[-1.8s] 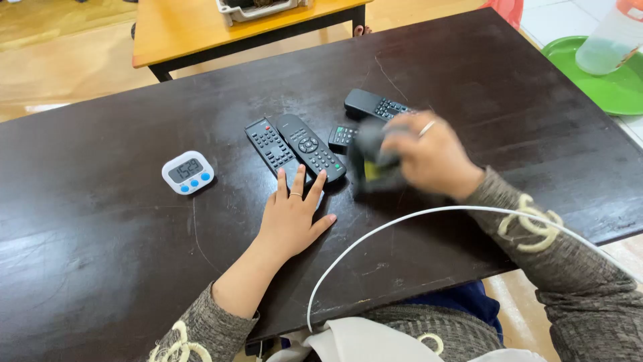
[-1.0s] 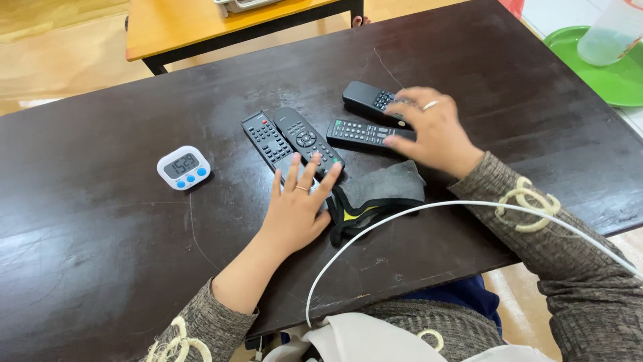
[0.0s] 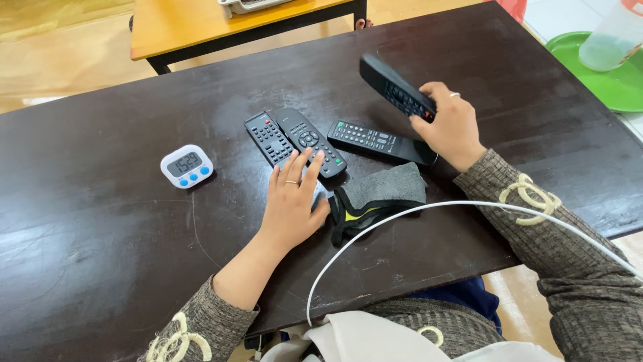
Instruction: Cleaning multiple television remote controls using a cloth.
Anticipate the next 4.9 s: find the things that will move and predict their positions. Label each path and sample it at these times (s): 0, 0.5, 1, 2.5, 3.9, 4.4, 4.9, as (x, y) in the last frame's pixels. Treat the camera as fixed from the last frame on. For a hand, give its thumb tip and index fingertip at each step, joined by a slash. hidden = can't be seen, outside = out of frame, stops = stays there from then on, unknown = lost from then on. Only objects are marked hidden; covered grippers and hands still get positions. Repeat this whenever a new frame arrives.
gray cloth with black and yellow trim: (376, 197) (376, 197) (367, 199) (346, 204) stops
long black remote with red button: (402, 94) (297, 196) (270, 181) (306, 242) (309, 238) (309, 236) (311, 228)
left hand: (324, 201)/(319, 155) (313, 214)/(315, 158) (253, 174)/(284, 156) (305, 201)/(305, 203) (208, 171)/(181, 152) (208, 167)/(174, 139) (291, 185)/(272, 174)
right hand: (414, 117)/(422, 90) (340, 224)/(321, 179) (369, 227)/(337, 182) (356, 239)/(313, 211) (350, 238)/(314, 205) (349, 237)/(314, 205) (350, 236)/(318, 197)

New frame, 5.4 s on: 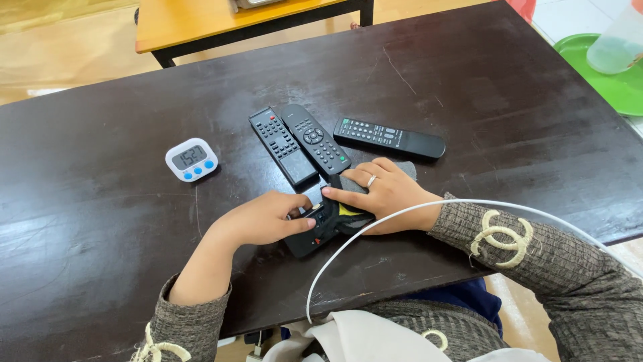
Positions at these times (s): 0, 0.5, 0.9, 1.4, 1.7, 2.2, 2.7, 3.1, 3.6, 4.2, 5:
gray cloth with black and yellow trim: (354, 199) (355, 178) (351, 192) (375, 153) (383, 145) (331, 197) (290, 165) (290, 167) (317, 181) (311, 184) (336, 140)
long black remote with red button: (318, 225) (321, 168) (294, 171) (302, 181) (314, 187) (298, 159) (245, 148) (242, 150) (299, 182) (297, 185) (306, 186)
left hand: (311, 226)/(309, 211) (329, 217)/(316, 145) (299, 172)/(298, 149) (274, 156)/(318, 169) (290, 161)/(331, 177) (306, 170)/(319, 162) (261, 155)/(264, 137) (253, 156)/(249, 133) (282, 167)/(294, 147) (268, 166)/(298, 153) (273, 163)/(312, 164)
right hand: (358, 231)/(324, 190) (344, 210)/(345, 142) (362, 206)/(345, 160) (388, 160)/(397, 133) (373, 164)/(397, 147) (356, 230)/(347, 207) (366, 190)/(342, 169) (352, 186)/(343, 180) (310, 217)/(308, 137) (328, 205)/(298, 173) (360, 159)/(326, 130)

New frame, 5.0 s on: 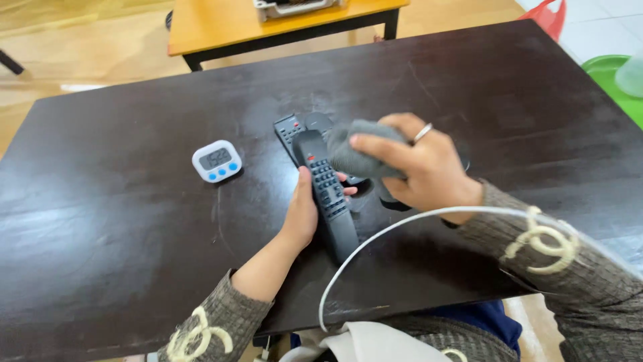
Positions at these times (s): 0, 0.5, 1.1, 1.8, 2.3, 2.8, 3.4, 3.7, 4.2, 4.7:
gray cloth with black and yellow trim: (364, 151) (356, 190) (359, 204) (359, 203) (360, 204) (363, 205) (365, 206) (365, 209) (352, 227) (361, 210)
long black remote with red button: (328, 194) (332, 203) (334, 205) (335, 206) (335, 206) (336, 207) (336, 207) (337, 207) (338, 213) (335, 216)
left hand: (297, 169)/(334, 172) (312, 172)/(337, 171) (321, 174)/(337, 171) (331, 179)/(338, 174) (340, 186)/(341, 177) (342, 194)/(340, 178) (342, 194)/(344, 180) (337, 184)/(343, 177) (325, 174)/(356, 184) (333, 176)/(358, 193)
right hand: (386, 171)/(356, 141) (378, 203)/(353, 191) (362, 231)/(360, 207) (361, 228)/(359, 205) (361, 227)/(360, 205) (364, 228)/(368, 210) (369, 227)/(376, 216) (369, 232)/(369, 212) (366, 240)/(340, 239) (368, 223)/(353, 219)

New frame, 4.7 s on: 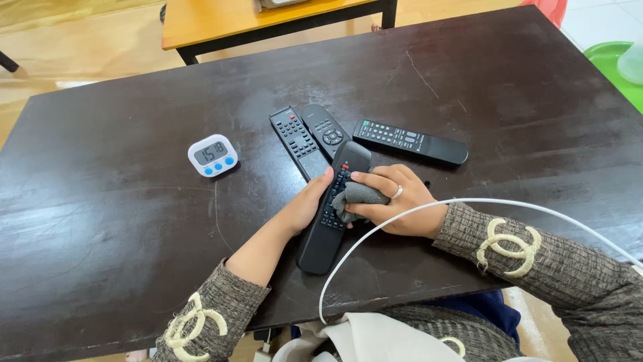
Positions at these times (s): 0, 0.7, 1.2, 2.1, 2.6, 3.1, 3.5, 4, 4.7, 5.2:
gray cloth with black and yellow trim: (358, 200) (386, 147) (385, 157) (377, 168) (378, 171) (378, 174) (379, 172) (382, 171) (380, 178) (381, 181)
long black remote with red button: (333, 206) (335, 212) (336, 211) (335, 212) (335, 212) (335, 211) (335, 212) (336, 223) stops
left hand: (328, 166)/(355, 183) (334, 172)/(354, 195) (338, 175)/(352, 190) (352, 199)/(357, 185) (351, 201)/(357, 183) (351, 201)/(357, 182) (352, 202)/(358, 180) (356, 217)/(364, 188) (352, 213)/(359, 195) (355, 212)/(359, 192)
right hand: (365, 213)/(349, 209) (392, 161)/(382, 145) (375, 179)/(380, 160) (377, 186)/(376, 178) (375, 191)/(378, 181) (373, 195)/(380, 184) (379, 191)/(382, 182) (372, 192)/(366, 176) (377, 196)/(375, 178) (378, 200)/(378, 183)

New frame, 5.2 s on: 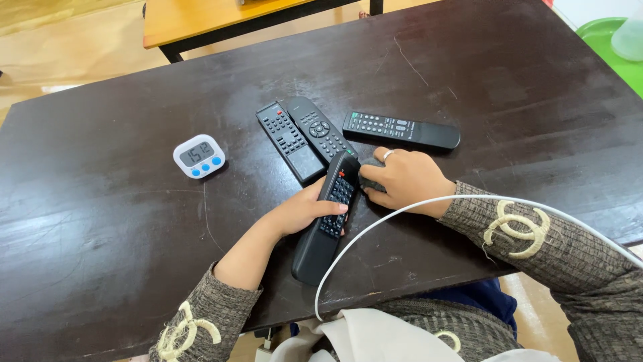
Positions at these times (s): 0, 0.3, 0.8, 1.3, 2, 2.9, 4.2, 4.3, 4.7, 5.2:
gray cloth with black and yellow trim: (371, 174) (370, 174) (366, 181) (369, 185) (366, 191) (364, 180) stops
left hand: (346, 207)/(350, 186) (346, 210)/(351, 174) (344, 212)/(351, 173) (343, 224)/(354, 190) (344, 211)/(353, 190) stops
right hand: (369, 193)/(368, 176) (367, 191)/(367, 173) (365, 201)/(362, 185) (362, 204)/(359, 190) (366, 212)/(370, 196) (360, 199)/(362, 185) (368, 199)/(363, 183) stops

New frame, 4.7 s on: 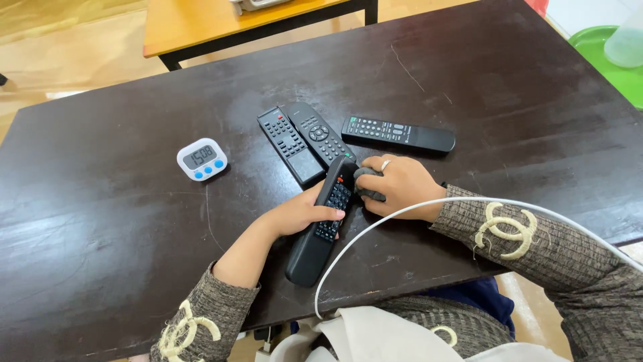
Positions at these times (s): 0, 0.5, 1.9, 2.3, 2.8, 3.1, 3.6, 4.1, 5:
gray cloth with black and yellow trim: (367, 182) (367, 181) (368, 181) (368, 179) (370, 164) (366, 176) (393, 190) stops
long black remote with red button: (323, 220) (322, 220) (323, 219) (324, 219) (323, 220) (321, 217) (254, 162) (295, 161) (338, 146)
slim black remote with green and white buttons: (398, 135) (398, 135) (398, 135) (398, 135) (398, 135) (398, 135) (398, 135) (395, 106) (450, 74)
rectangular black remote with red button: (290, 146) (290, 146) (290, 146) (290, 146) (290, 146) (290, 146) (290, 146) (290, 146) (415, 128)
rounded black remote with circular pad: (320, 135) (320, 135) (320, 135) (320, 135) (320, 135) (320, 135) (320, 135) (320, 135) (432, 99)
left hand: (343, 214)/(349, 182) (342, 215)/(350, 182) (343, 215)/(351, 182) (342, 214)/(349, 180) (341, 215)/(348, 182) (341, 211)/(348, 187) (265, 151)/(260, 133) (303, 145)/(303, 131) (351, 123)/(345, 122)
right hand: (366, 200)/(363, 185) (366, 200)/(362, 184) (367, 200)/(362, 187) (366, 196)/(363, 184) (359, 179)/(357, 160) (364, 195)/(363, 180) (387, 159)/(377, 125) (398, 134)/(410, 98) (412, 130)/(423, 89)

